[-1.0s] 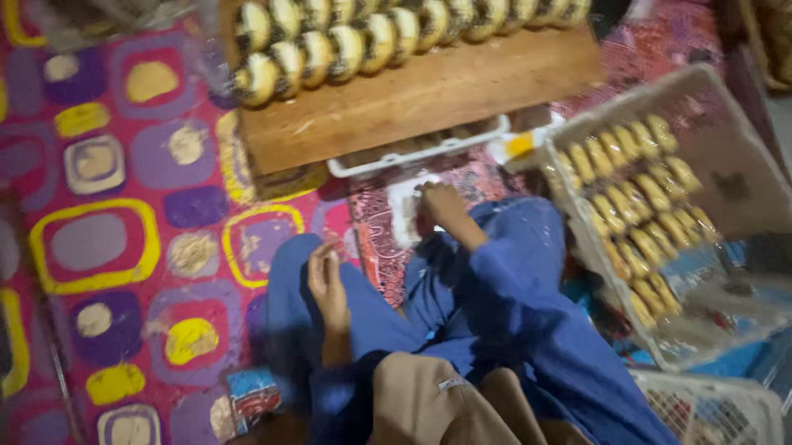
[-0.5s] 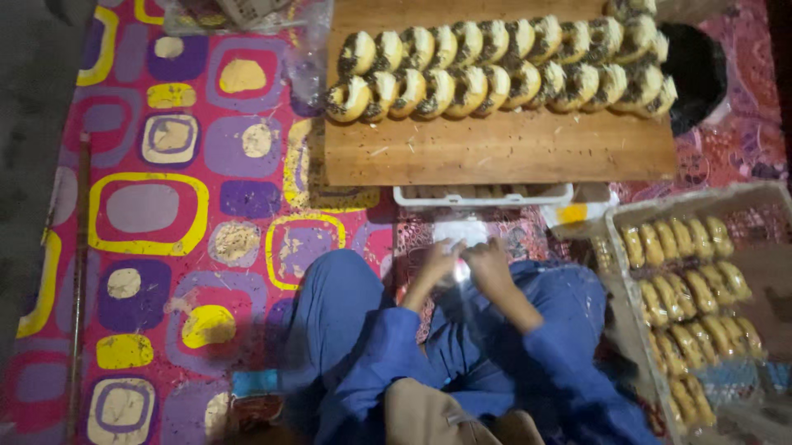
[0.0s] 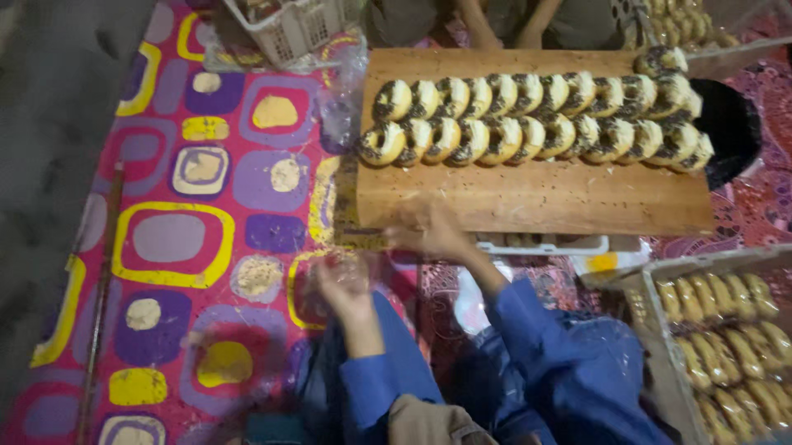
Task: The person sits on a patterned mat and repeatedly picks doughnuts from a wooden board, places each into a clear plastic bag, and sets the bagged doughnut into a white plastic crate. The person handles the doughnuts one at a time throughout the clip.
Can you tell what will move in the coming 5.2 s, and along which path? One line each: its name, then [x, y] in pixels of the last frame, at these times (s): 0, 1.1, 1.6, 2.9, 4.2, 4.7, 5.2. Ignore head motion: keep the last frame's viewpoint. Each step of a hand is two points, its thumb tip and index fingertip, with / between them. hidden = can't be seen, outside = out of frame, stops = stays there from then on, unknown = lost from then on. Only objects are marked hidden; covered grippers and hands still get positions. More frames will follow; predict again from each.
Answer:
chocolate and cheese doughnut: [381, 143] [481, 283] [558, 371] [407, 333] [434, 296] stops
chocolate and cheese doughnut: [413, 141] [413, 141] [413, 141] [413, 141] [413, 141] [402, 156] [397, 181]
clear plastic bag with red logo: [342, 272] [487, 303] [587, 402] [414, 338] [433, 298] stops
clear plastic bag with red logo: hidden hidden hidden [497, 302] [487, 291] [344, 286] [363, 290]
left hand: [320, 259]/[337, 255] [469, 294]/[487, 255] [549, 333]/[549, 315] [387, 338]/[384, 338] [458, 277]/[456, 263] [335, 283]/[340, 272] [351, 293]/[351, 283]
right hand: [397, 237]/[408, 220] [496, 333]/[569, 278] [596, 363]/[602, 304] [434, 333]/[436, 335] [476, 325]/[477, 278] [424, 161]/[416, 122] [378, 206]/[425, 165]

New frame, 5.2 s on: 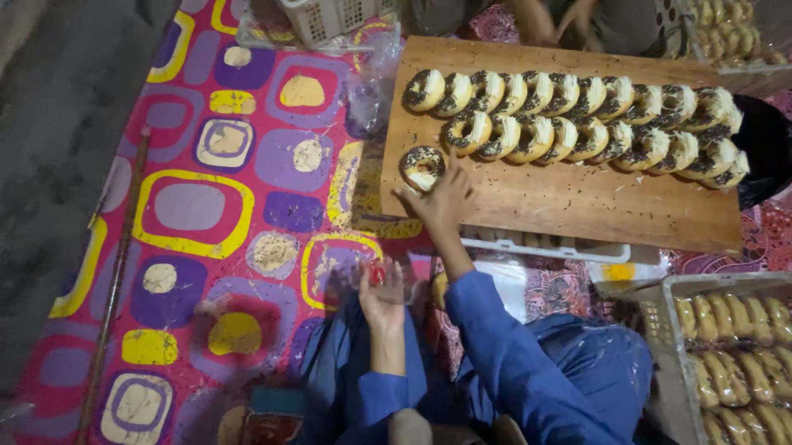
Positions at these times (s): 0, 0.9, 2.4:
chocolate and cheese doughnut: [422, 168] [449, 187] [536, 326]
clear plastic bag with red logo: [375, 273] [388, 253] [468, 287]
left hand: [364, 273]/[364, 264] [373, 250]/[379, 243] [468, 296]/[466, 271]
right hand: [401, 190]/[453, 153] [464, 194]/[495, 161] [531, 360]/[608, 294]

